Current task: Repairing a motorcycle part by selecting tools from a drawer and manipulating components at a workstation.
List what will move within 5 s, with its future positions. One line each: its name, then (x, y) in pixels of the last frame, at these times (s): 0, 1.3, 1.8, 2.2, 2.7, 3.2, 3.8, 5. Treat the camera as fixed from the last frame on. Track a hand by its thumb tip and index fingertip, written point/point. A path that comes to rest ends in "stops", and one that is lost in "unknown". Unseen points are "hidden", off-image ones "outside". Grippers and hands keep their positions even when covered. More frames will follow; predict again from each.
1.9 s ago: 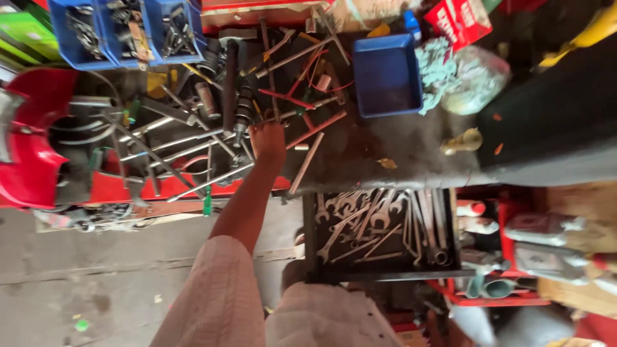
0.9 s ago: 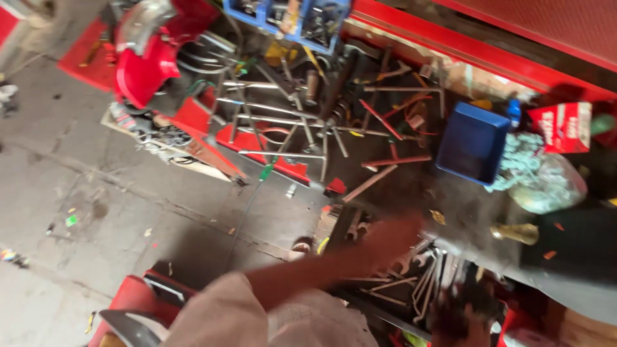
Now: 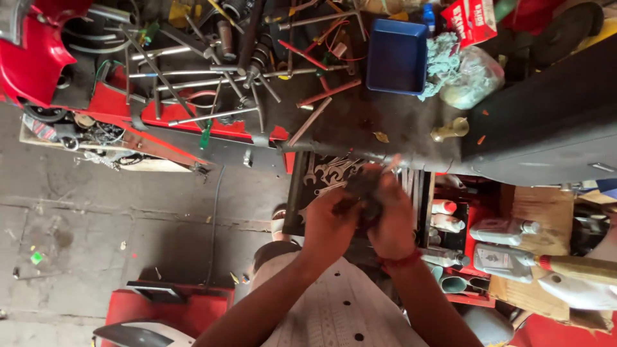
dark cleaning rag: (364, 193) hidden hidden hidden hidden (494, 235) (445, 209) hidden
slim steel spanner: (384, 170) hidden hidden hidden hidden (348, 206) hidden hidden

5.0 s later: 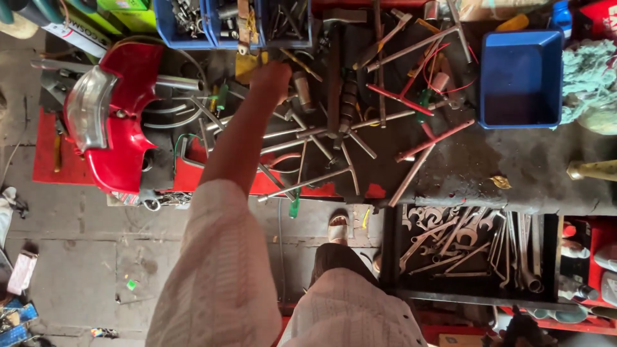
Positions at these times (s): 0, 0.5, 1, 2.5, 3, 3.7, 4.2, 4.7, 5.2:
medium steel spanner: hidden (282, 72) hidden (594, 284) (601, 312) outside outside outside outside
left hand: (286, 89)/(286, 79) (273, 87)/(274, 82) (291, 67)/(280, 57) (593, 297)/(584, 286) outside outside outside outside outside

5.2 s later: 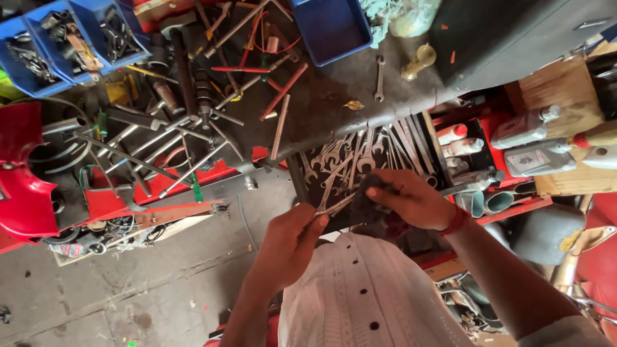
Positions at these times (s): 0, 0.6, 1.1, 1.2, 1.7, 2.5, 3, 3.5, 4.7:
dark cleaning rag: (369, 200) (368, 166) (342, 231) (347, 226) (374, 200) (462, 191) (474, 228) hidden (377, 186)
short steel combination spanner: (380, 79) (380, 79) (380, 79) (380, 79) (380, 79) (380, 79) (386, 62) hidden (370, 193)
medium steel spanner: (335, 206) (325, 197) (339, 196) (327, 214) (330, 198) (333, 183) hidden hidden hidden
left hand: (322, 218)/(309, 229) (320, 216)/(321, 227) (320, 217)/(313, 206) (319, 217)/(312, 191) (311, 216)/(315, 216) (337, 194)/(327, 190) (392, 82)/(383, 73) (392, 103)/(390, 107) (375, 211)/(371, 208)
right hand: (369, 195)/(362, 193) (391, 146)/(375, 152) (338, 210)/(339, 217) (330, 225)/(339, 228) (367, 204)/(371, 186) (457, 192)/(466, 193) (465, 225)/(475, 227) unknown

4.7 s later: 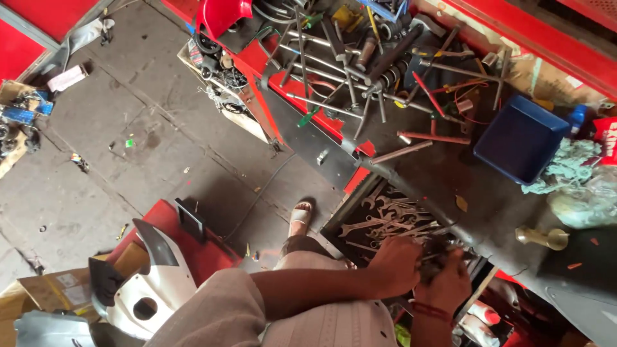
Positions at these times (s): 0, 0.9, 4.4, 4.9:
dark cleaning rag: (434, 258) (590, 332) hidden hidden
short steel combination spanner: (429, 254) (393, 236) hidden hidden
left hand: (416, 268)/(415, 263) (381, 237)/(375, 239) (433, 32)/(441, 26) (453, 8)/(451, 5)
right hand: (456, 248)/(443, 245) (583, 314)/(575, 318) unknown

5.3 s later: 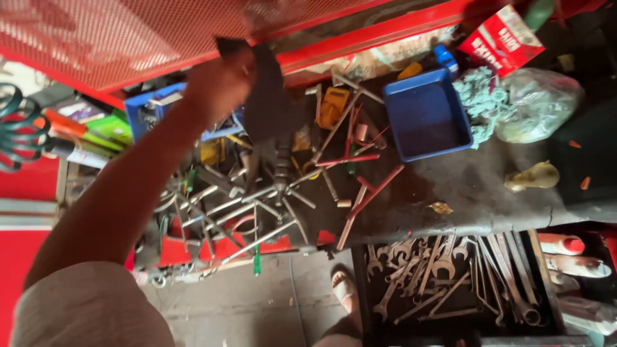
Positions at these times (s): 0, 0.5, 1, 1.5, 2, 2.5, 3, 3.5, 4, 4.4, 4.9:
shiny steel ring spanner: (172, 99) (224, 280) outside outside outside (322, 310) (322, 326) (322, 346) outside outside outside
yellow-backed sandpaper sheet: (267, 96) (141, 299) outside outside outside (269, 277) hidden hidden hidden hidden hidden
black cabinet door: hidden hidden (255, 281) (220, 320) (201, 343) outside outside (252, 322) (260, 292) (283, 278) (283, 278)
left hand: (248, 79)/(247, 71) (142, 345)/outside outside outside outside (277, 288)/(284, 283) (267, 337)/(255, 332) outside (285, 319)/(295, 311) outside outside

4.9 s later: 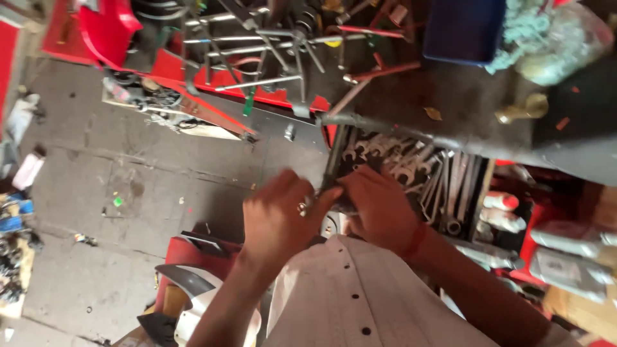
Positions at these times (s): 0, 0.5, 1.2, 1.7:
dark cleaning rag: (342, 198) (332, 225) (388, 264) (360, 234)
shiny steel ring spanner: (305, 206) hidden hidden (337, 243)
left hand: (328, 184)/(306, 188) (315, 221)/(301, 233) (339, 266)/(320, 251) (354, 250)/(338, 244)
right hand: (349, 217)/(341, 192) (342, 230)/(340, 220) (377, 281)/(383, 275) (350, 259)/(354, 241)

